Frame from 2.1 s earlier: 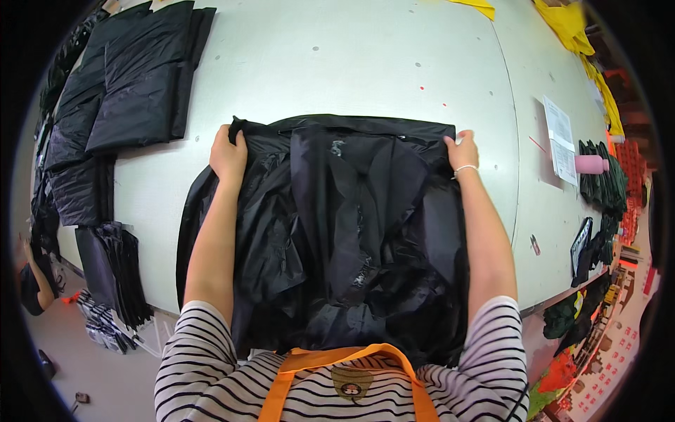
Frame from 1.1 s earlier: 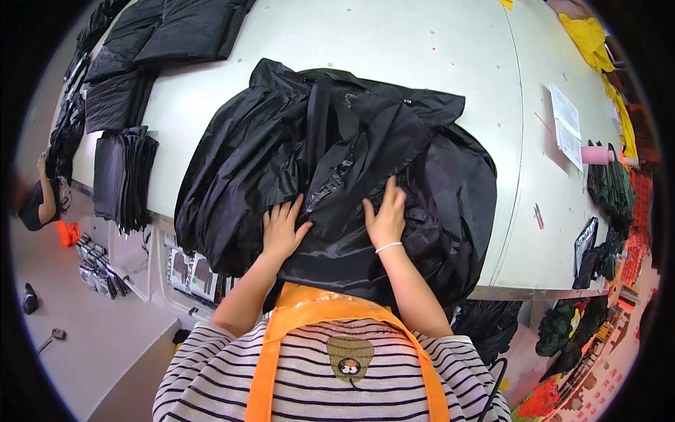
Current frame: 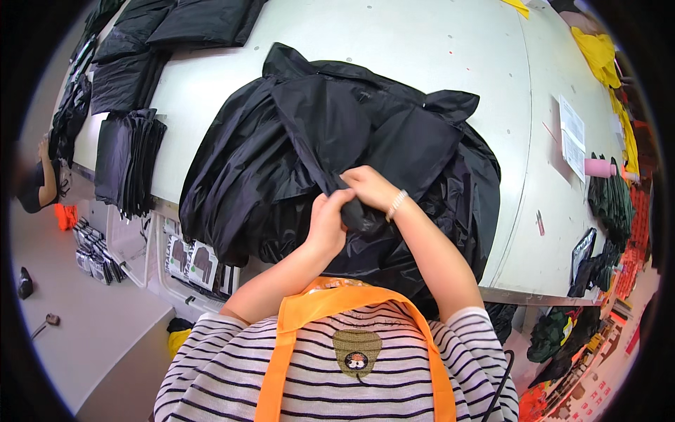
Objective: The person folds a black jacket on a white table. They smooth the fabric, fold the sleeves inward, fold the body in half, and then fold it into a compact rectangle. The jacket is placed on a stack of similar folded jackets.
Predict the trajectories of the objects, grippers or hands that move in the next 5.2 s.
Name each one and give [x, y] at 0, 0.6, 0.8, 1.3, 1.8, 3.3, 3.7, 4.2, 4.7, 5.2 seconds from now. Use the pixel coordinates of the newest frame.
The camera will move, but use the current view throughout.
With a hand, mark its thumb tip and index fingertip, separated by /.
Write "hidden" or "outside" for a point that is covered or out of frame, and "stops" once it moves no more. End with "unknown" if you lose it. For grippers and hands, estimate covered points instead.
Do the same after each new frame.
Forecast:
black jacket: [343, 179] [344, 178] [350, 176] [347, 181] [346, 177] [406, 178] [403, 171] [399, 168] [331, 170] [310, 148]
small thread snips: [540, 223] [540, 223] [540, 223] [540, 223] [540, 223] hidden [549, 210] [491, 117] [387, 104] [299, 44]
left hand: [347, 193]/[352, 188] [301, 167]/[293, 137] [304, 115]/[264, 86] [349, 171]/[349, 160] [334, 172]/[342, 165] [429, 156]/[424, 138] [448, 114]/[440, 107] [442, 108]/[438, 99] [270, 89]/[269, 89] [303, 89]/[300, 76]
right hand: [340, 180]/[339, 188] [402, 223]/[400, 203] [410, 211]/[411, 202] [438, 131]/[445, 143] [448, 132]/[464, 131] [544, 208]/[549, 201] [538, 217]/[541, 215] [463, 116]/[461, 110] [385, 120]/[372, 122] [298, 60]/[305, 66]

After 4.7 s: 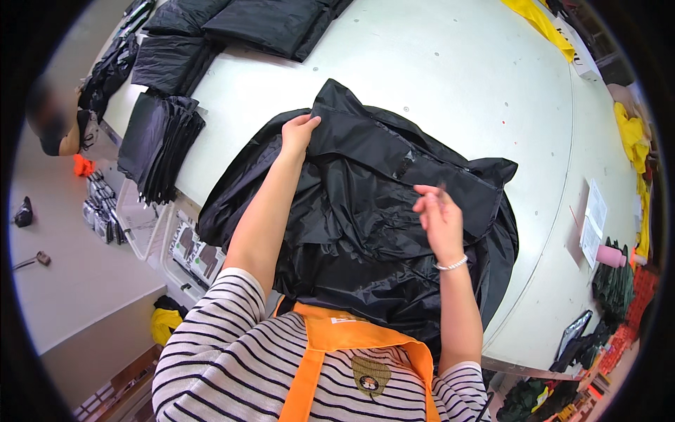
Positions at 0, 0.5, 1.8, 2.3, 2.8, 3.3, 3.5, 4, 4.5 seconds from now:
black jacket: [359, 216] [348, 200] [343, 196] [340, 194] [342, 195] [344, 197] [348, 197] [377, 216] [381, 225]
small thread snips: [441, 193] [358, 91] [355, 119] [365, 113] [359, 121] [374, 137] [400, 145] [526, 272] [524, 271]
left hand: [318, 118]/[318, 116] [355, 134]/[355, 118] [354, 126]/[350, 121] [355, 127]/[349, 122] [359, 132]/[357, 127] [368, 152]/[370, 146] [367, 146]/[368, 141] [385, 257]/[400, 228] [326, 171]/[309, 161]
right hand: [429, 193]/[415, 190] [358, 103]/[363, 111] [376, 130]/[383, 138] [382, 119]/[383, 128] [375, 132]/[381, 136] [387, 147]/[393, 149] [404, 142]/[409, 147] [526, 274]/[531, 273] [455, 231]/[464, 242]

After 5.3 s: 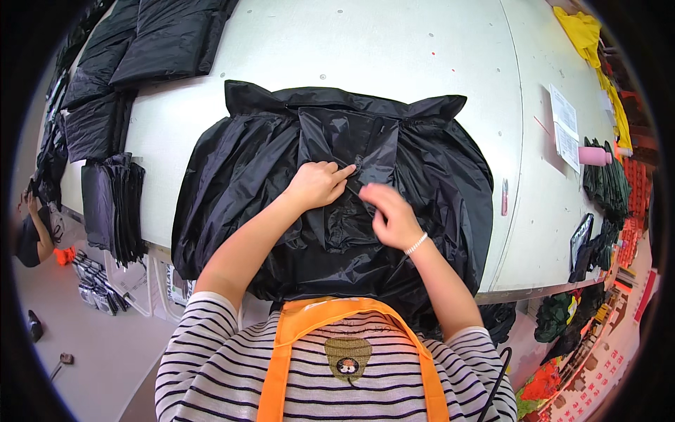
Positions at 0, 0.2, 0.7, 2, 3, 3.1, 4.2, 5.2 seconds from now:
black jacket: [335, 200] [337, 202] [327, 204] [336, 202] [338, 195] [338, 195] [333, 192] [353, 185]
left hand: [341, 180]/[352, 166] [342, 184]/[353, 170] [343, 179]/[353, 168] [332, 172]/[336, 164] [336, 128]/[340, 116] [338, 122]/[340, 110] [377, 130]/[372, 104] [416, 107]/[400, 106]
right hand: [377, 214]/[363, 195] [366, 236]/[353, 215] [359, 242]/[356, 225] [343, 174]/[349, 169] [353, 137]/[351, 123] [354, 135]/[352, 122] [381, 105]/[381, 96] [416, 106]/[418, 104]

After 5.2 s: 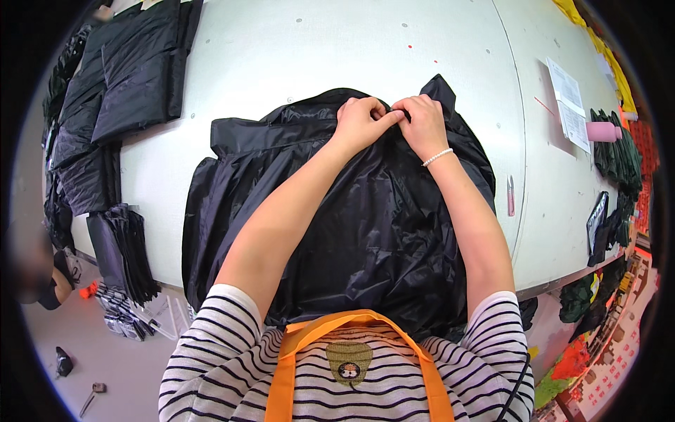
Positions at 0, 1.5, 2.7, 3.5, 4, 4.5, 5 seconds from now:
black jacket: [340, 211] [359, 225] [278, 288] [260, 297] [268, 290] [266, 286] [268, 283]
small thread snips: [510, 196] [510, 196] [205, 225] [190, 264] [184, 257] [203, 256] [205, 234]
left hand: [396, 115]/[379, 115] [249, 130]/[234, 127] [232, 221]/[233, 203] [229, 221]/[222, 220] [230, 216]/[229, 201] [219, 219]/[225, 203] [206, 215]/[211, 205]
right hand: [395, 113]/[398, 110] [450, 131]/[452, 124] [237, 214]/[239, 205] [230, 230]/[245, 220] [224, 220]/[246, 209] [220, 220]/[222, 211] [223, 202]/[232, 199]

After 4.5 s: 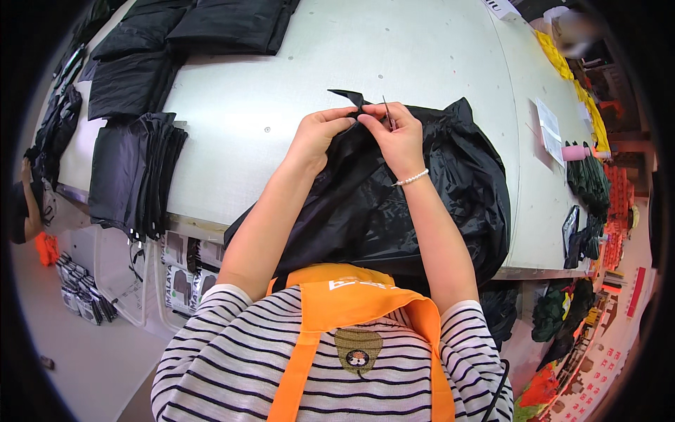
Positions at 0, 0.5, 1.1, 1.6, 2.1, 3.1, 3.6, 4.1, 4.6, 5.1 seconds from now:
black jacket: [374, 195] [380, 191] [386, 192] [389, 192] [392, 195] [395, 186] [463, 179] [478, 176] [494, 178] [497, 180]
small thread snips: [389, 115] [398, 101] [368, 103] [373, 102] [380, 106] [488, 130] [508, 116] [524, 121] [528, 142] [527, 145]
left hand: [351, 121]/[357, 112] [350, 109]/[352, 107] [346, 103]/[350, 102] [350, 106]/[351, 100] [348, 106]/[349, 100] [408, 119]/[406, 94] [485, 116]/[468, 99] [489, 106]/[483, 111] [493, 136]/[503, 134] [497, 144]/[508, 141]
right hand: [363, 117]/[367, 112] [374, 103]/[375, 108] [362, 106]/[370, 105] [368, 105]/[377, 104] [372, 110]/[379, 108] [478, 131]/[476, 132] [489, 121]/[482, 117] [506, 121]/[503, 117] [506, 138]/[510, 136] [515, 146]/[508, 148]

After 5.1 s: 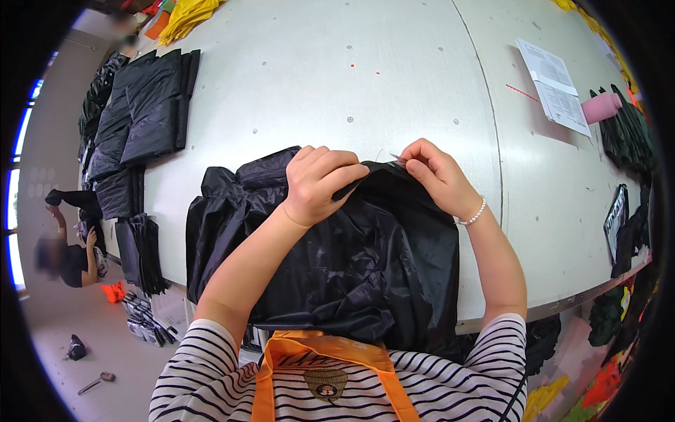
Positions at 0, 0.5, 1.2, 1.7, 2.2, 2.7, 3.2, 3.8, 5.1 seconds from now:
black jacket: [329, 251] [328, 252] [326, 253] [327, 254] [326, 249] [330, 247] [330, 246] [321, 244] outside
small thread snips: [402, 161] [385, 162] [378, 162] [380, 163] [427, 123] [390, 152] [385, 148] [511, 158] [279, 408]
left hand: [357, 177]/[363, 169] [353, 179]/[362, 173] [353, 177]/[361, 171] [353, 173]/[361, 165] [353, 172]/[360, 165] [358, 169]/[367, 159] [358, 167]/[368, 158] [341, 221]/[324, 196] outside
right hand: [405, 163]/[403, 165] [396, 162]/[396, 166] [391, 164]/[391, 163] [392, 165]/[394, 163] [428, 127]/[428, 129] [395, 162]/[402, 158] [394, 159]/[400, 156] [508, 163]/[521, 156] outside

